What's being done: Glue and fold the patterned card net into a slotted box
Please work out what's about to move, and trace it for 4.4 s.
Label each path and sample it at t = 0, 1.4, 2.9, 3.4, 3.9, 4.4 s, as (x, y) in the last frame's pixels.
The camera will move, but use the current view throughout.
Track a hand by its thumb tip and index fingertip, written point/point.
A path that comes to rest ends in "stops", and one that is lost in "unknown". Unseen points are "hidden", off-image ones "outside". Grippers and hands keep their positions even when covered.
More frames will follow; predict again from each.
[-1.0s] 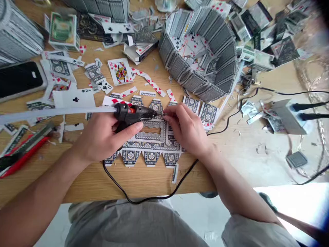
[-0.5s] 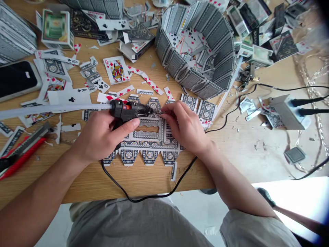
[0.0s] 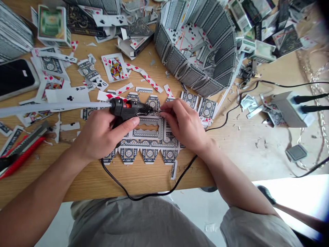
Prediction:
black hot glue gun: hidden (125, 112) (58, 197) (74, 196) (92, 196) (96, 190)
narrow playing card strip: (153, 115) (153, 115) (146, 112) stops
right hand: (163, 113)/(161, 112) (163, 113)/(161, 112) (160, 113)/(159, 112) (162, 116)/(156, 116) (161, 119)/(153, 117) (161, 119)/(153, 118)

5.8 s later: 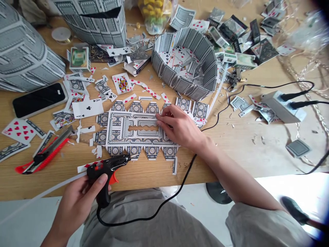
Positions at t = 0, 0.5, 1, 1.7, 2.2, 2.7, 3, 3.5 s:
black hot glue gun: (103, 172) (102, 173) (102, 173) (101, 175) (84, 173) (99, 154) (106, 153) (107, 153)
narrow playing card strip: (147, 116) (147, 116) (145, 115) (147, 115) (169, 117) (152, 147) (156, 148) (157, 150)
left hand: (107, 174)/(107, 176) (105, 175)/(106, 179) (105, 176)/(106, 178) (104, 177)/(106, 179) (85, 177)/(91, 177) (110, 158)/(110, 158) (120, 156)/(119, 158) (121, 155)/(120, 161)
right hand: (159, 122)/(154, 120) (160, 123)/(153, 119) (149, 115)/(146, 117) (149, 117)/(148, 116) (165, 114)/(166, 112) (145, 148)/(154, 134) stops

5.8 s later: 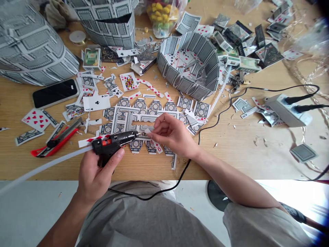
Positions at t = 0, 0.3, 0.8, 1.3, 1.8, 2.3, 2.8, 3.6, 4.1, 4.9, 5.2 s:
black hot glue gun: (110, 145) (96, 157) (110, 166) (110, 163) stops
narrow playing card strip: (156, 143) (157, 138) (159, 132) (158, 131) (157, 132) (162, 129) (160, 129) (135, 101) (143, 106) (154, 111) (154, 111)
left hand: (121, 148)/(119, 150) (104, 161)/(104, 162) (116, 174)/(107, 179) (111, 172)/(99, 181) (119, 159)/(112, 162) (156, 132)/(155, 131) (164, 134)/(155, 126) (132, 100)/(133, 101) (143, 106)/(142, 108) (151, 108)/(147, 115) (150, 107)/(147, 115)
right hand: (147, 139)/(157, 129) (149, 134)/(160, 125) (151, 128)/(162, 119) (154, 127)/(168, 117) (152, 127)/(167, 118) (157, 119)/(172, 115) (160, 115)/(176, 114) (167, 113)/(163, 114) (164, 116)/(157, 117) stops

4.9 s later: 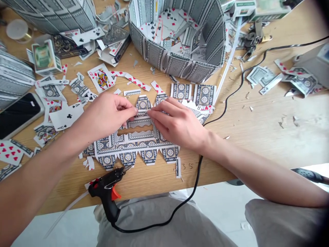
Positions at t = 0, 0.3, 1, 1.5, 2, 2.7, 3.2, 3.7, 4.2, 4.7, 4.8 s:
left hand: (136, 110)/(134, 119) (135, 109)/(133, 120) (135, 112)/(132, 118) (137, 112)/(143, 113) (134, 115)/(143, 114) (133, 113)/(137, 113) (134, 118)/(140, 115) (131, 125)/(140, 113) (144, 137)/(142, 117) (139, 137)/(143, 117) (139, 138)/(143, 117)
right hand: (154, 118)/(148, 121) (154, 118)/(146, 120) (155, 120)/(144, 119) (154, 120)/(145, 119) (157, 120)/(148, 120) (158, 120)/(148, 113) (158, 120)/(148, 114) (156, 120)/(145, 112) (156, 122)/(146, 113) stops

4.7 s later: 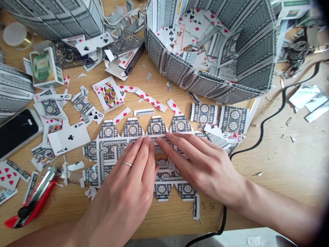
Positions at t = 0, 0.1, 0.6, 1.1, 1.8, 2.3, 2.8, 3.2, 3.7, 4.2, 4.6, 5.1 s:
black hot glue gun: (109, 227) (109, 227) (109, 227) (109, 227) (109, 227) (109, 227) (109, 227) (109, 227) (109, 227) (109, 227) (108, 226) (117, 206)
narrow playing card strip: (153, 138) (153, 138) (153, 137) (154, 137) (157, 137) (154, 138) (147, 139) (146, 136) (149, 138) (141, 137) stops
left hand: (151, 172)/(157, 147) (152, 173)/(158, 148) (153, 172)/(157, 147) (153, 173)/(157, 149) (150, 171)/(157, 143) (153, 169)/(157, 142) (133, 164)/(141, 143) (123, 160)/(133, 144) (129, 162)/(145, 145) (116, 164)/(133, 148) outside (117, 235)/(111, 246)
right hand: (173, 154)/(160, 142) (174, 154)/(158, 143) (173, 154)/(158, 144) (173, 155)/(157, 145) (176, 157)/(163, 144) (174, 156)/(159, 142) (173, 153)/(161, 145) (169, 156)/(160, 147) (168, 159)/(157, 147) (165, 157)/(160, 150) (163, 155)/(159, 146) (127, 150)/(127, 146)

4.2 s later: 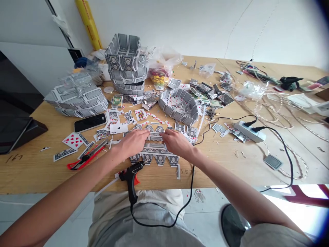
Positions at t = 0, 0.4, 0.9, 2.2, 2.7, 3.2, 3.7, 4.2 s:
black hot glue gun: (129, 174) (130, 173) (130, 175) (190, 144) (239, 146) (229, 146) stops
red utility knife: (88, 156) (88, 156) (88, 156) (88, 156) (88, 156) (90, 153) (92, 151) (131, 146)
left hand: (144, 137)/(150, 135) (127, 180)/(119, 196) (134, 179)/(126, 193) (191, 154)/(181, 158) (141, 161)/(141, 161) unknown
right hand: (164, 139)/(162, 139) (164, 136)/(162, 136) (148, 134)/(147, 135) (185, 172)/(181, 160) (235, 162)/(228, 158) (232, 157)/(234, 153) (155, 138)/(150, 137) (155, 140)/(148, 135)

